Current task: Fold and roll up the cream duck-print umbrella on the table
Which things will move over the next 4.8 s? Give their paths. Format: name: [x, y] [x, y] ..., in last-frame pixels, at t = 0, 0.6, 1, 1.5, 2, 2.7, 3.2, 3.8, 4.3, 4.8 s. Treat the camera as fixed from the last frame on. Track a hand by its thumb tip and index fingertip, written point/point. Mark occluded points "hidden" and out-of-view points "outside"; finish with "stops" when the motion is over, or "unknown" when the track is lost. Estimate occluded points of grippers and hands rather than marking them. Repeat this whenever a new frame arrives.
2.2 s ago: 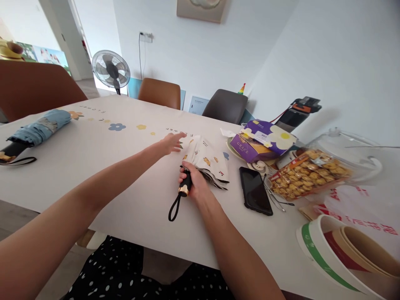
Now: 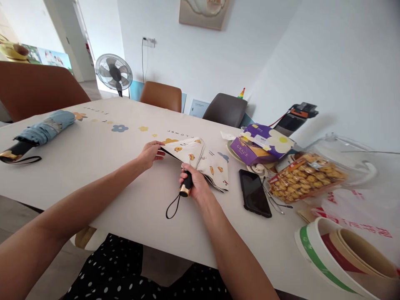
left hand: [161, 149]/[164, 145] [161, 144]/[163, 142] [161, 145]/[162, 143] [161, 145]/[162, 143] [161, 146]/[162, 144] [185, 145]/[191, 143] [193, 140]/[190, 135] [196, 141]/[201, 151] [193, 142]/[195, 150] [190, 138]/[182, 135]
right hand: [182, 163]/[186, 166] [191, 159]/[193, 164] [189, 161]/[192, 165] [188, 163]/[192, 165] [190, 162]/[193, 165] [186, 166]/[189, 168] [182, 166]/[185, 169] [180, 166]/[182, 169] [177, 165]/[178, 168] [177, 167]/[178, 171]

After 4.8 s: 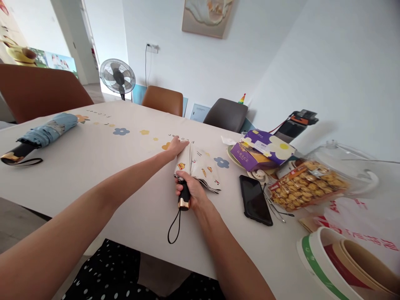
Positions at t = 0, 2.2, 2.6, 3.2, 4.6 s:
cream duck-print umbrella: [191, 163] [201, 162] [204, 173] [200, 162] [190, 162]
left hand: [190, 143]/[183, 139] [217, 188]/[221, 187] [214, 150]/[218, 152] [165, 156]/[168, 151] [194, 147]/[187, 143]

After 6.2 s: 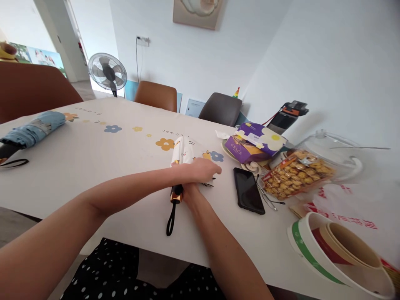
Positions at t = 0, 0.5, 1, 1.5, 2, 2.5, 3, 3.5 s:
cream duck-print umbrella: [184, 157] [186, 159] [194, 163] [186, 155] [186, 153] [186, 156] [190, 155] [194, 156]
left hand: [210, 177]/[219, 176] [215, 179]/[214, 177] [194, 141]/[200, 139] [150, 141]/[154, 141] [152, 144]/[150, 144] [151, 144]/[149, 142] [154, 156]/[159, 156] [187, 156]/[191, 157]

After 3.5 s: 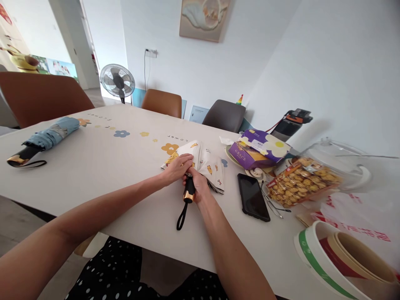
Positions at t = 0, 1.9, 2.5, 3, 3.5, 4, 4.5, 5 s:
left hand: [192, 161]/[196, 161] [188, 149]/[185, 150] [198, 162]/[193, 160] unknown
right hand: [185, 167]/[186, 169] [178, 168]/[180, 170] [178, 171]/[180, 172] unknown

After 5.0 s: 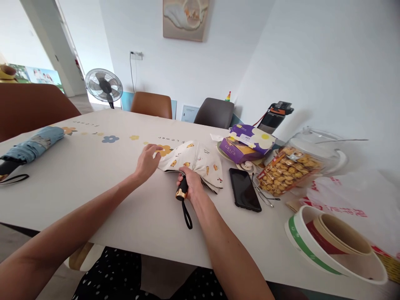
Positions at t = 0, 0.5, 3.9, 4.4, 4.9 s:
left hand: [160, 154]/[165, 150] [194, 151]/[189, 147] [214, 159]/[226, 158] [163, 155]/[169, 146] [160, 152]/[162, 149]
right hand: [179, 168]/[183, 170] [176, 169]/[177, 170] [180, 167]/[185, 169] [175, 165]/[179, 170] [186, 159]/[185, 167]

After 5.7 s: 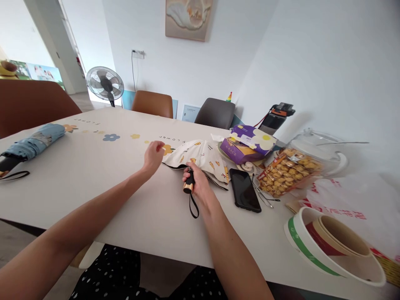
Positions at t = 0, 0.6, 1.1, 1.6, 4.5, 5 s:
cream duck-print umbrella: [199, 158] [194, 159] [188, 157] [185, 153] [191, 160] hidden
left hand: [162, 151]/[166, 146] [191, 154]/[188, 151] [188, 148]/[191, 156] [185, 144]/[189, 149] [203, 169]/[207, 164] unknown
right hand: [187, 162]/[190, 166] [178, 168]/[181, 170] [173, 169]/[175, 172] [171, 167]/[173, 171] [185, 166]/[184, 170] unknown

